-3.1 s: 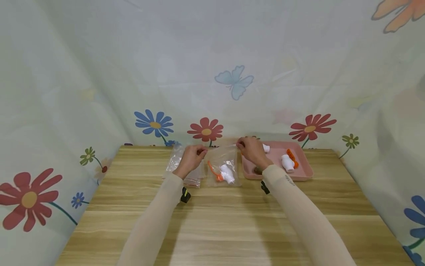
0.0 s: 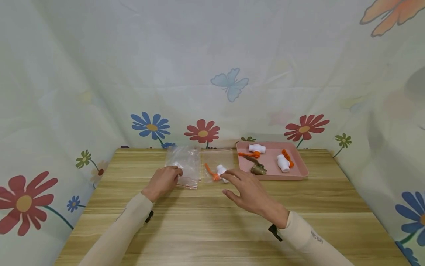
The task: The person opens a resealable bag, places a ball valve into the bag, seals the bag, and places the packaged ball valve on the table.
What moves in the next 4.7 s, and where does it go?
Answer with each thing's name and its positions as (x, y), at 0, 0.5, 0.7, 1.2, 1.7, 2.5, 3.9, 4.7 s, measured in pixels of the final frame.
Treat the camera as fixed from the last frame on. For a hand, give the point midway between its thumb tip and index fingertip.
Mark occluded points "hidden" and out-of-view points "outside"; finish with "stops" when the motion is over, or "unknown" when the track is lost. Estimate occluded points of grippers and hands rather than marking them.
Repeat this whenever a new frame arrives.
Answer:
clear zip bag with red seal line: (184, 166) (185, 164) (188, 163) (200, 160) (220, 162) (232, 166) (222, 188) (212, 187)
left hand: (184, 175) (189, 169) (193, 168) (202, 161) (215, 158) (225, 166) (214, 171) (210, 173)
right hand: (225, 182) (225, 179) (225, 176) (223, 169) (227, 166) (239, 167) (235, 175) (259, 155)

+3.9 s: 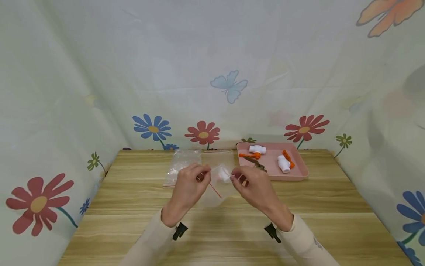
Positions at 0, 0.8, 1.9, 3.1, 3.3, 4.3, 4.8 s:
brass ball valve with dark handle: (259, 166) (259, 166) (259, 166) (247, 169) (250, 170) (261, 160) (256, 151)
right hand: (234, 175) (258, 155) (251, 157) (245, 161) (246, 159) (265, 147) (262, 139)

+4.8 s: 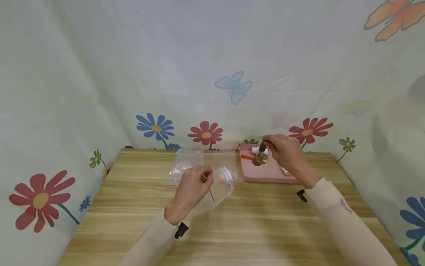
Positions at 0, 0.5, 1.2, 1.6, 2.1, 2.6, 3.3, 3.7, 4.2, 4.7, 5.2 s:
brass ball valve with dark handle: (260, 157) (255, 157) (238, 168) (229, 178) (225, 185) (225, 187) (223, 193) (220, 205) (214, 199) (212, 199) (217, 199)
left hand: (215, 174) (216, 173) (218, 172) (219, 171) (219, 171) (221, 170) (223, 170) (222, 169) (215, 167) (212, 166) (210, 167)
right hand: (265, 142) (262, 141) (244, 151) (235, 161) (229, 166) (229, 171) (225, 177) (226, 175) (240, 170) (235, 176) (236, 173)

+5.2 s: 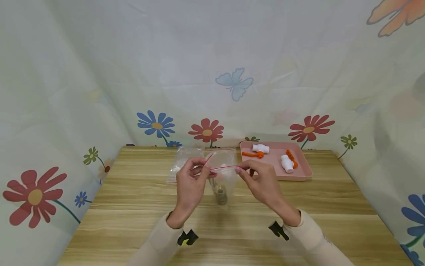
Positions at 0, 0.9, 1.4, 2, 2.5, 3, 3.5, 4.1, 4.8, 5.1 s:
clear zip bag with red seal line: (222, 183) (228, 187) (228, 188) (228, 189) (228, 189) (227, 189) (227, 188) (230, 188) stops
brass ball valve with dark handle: (220, 194) (232, 197) (234, 199) (235, 199) (235, 200) (234, 200) (234, 198) (237, 198) stops
left hand: (212, 163) (234, 163) (235, 170) (232, 172) (230, 173) (228, 175) (224, 176) (220, 178) stops

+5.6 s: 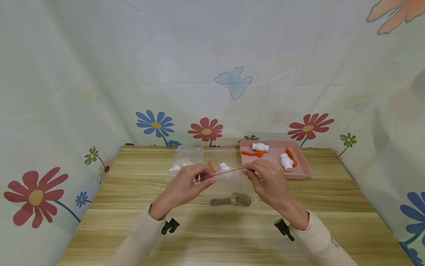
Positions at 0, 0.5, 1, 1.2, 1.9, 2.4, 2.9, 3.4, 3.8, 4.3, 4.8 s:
clear zip bag with red seal line: (229, 188) (229, 188) (231, 187) (232, 188) (233, 187) (233, 189) (234, 189) (233, 198) (229, 206) (227, 195) (226, 188)
brass ball valve with dark handle: (237, 199) (237, 198) (239, 197) (241, 198) (243, 198) (242, 199) (242, 198) (239, 208) (232, 214) (231, 209) (230, 203)
left hand: (218, 179) (215, 179) (213, 180) (212, 179) (213, 179) (218, 179) (215, 181) (214, 189) (211, 193) (211, 178) (211, 170)
right hand: (244, 168) (246, 168) (249, 168) (250, 167) (250, 167) (250, 170) (257, 170) (259, 180) (252, 183) (247, 166) (243, 159)

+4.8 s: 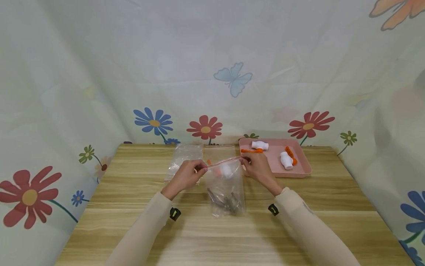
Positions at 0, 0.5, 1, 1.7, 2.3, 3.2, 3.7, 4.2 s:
left hand: (210, 169) (211, 165) (204, 161) (193, 167) (193, 172) (194, 178) (195, 177) (193, 168)
right hand: (242, 158) (241, 156) (241, 154) (242, 162) (236, 179) (234, 183) (234, 184) (235, 179)

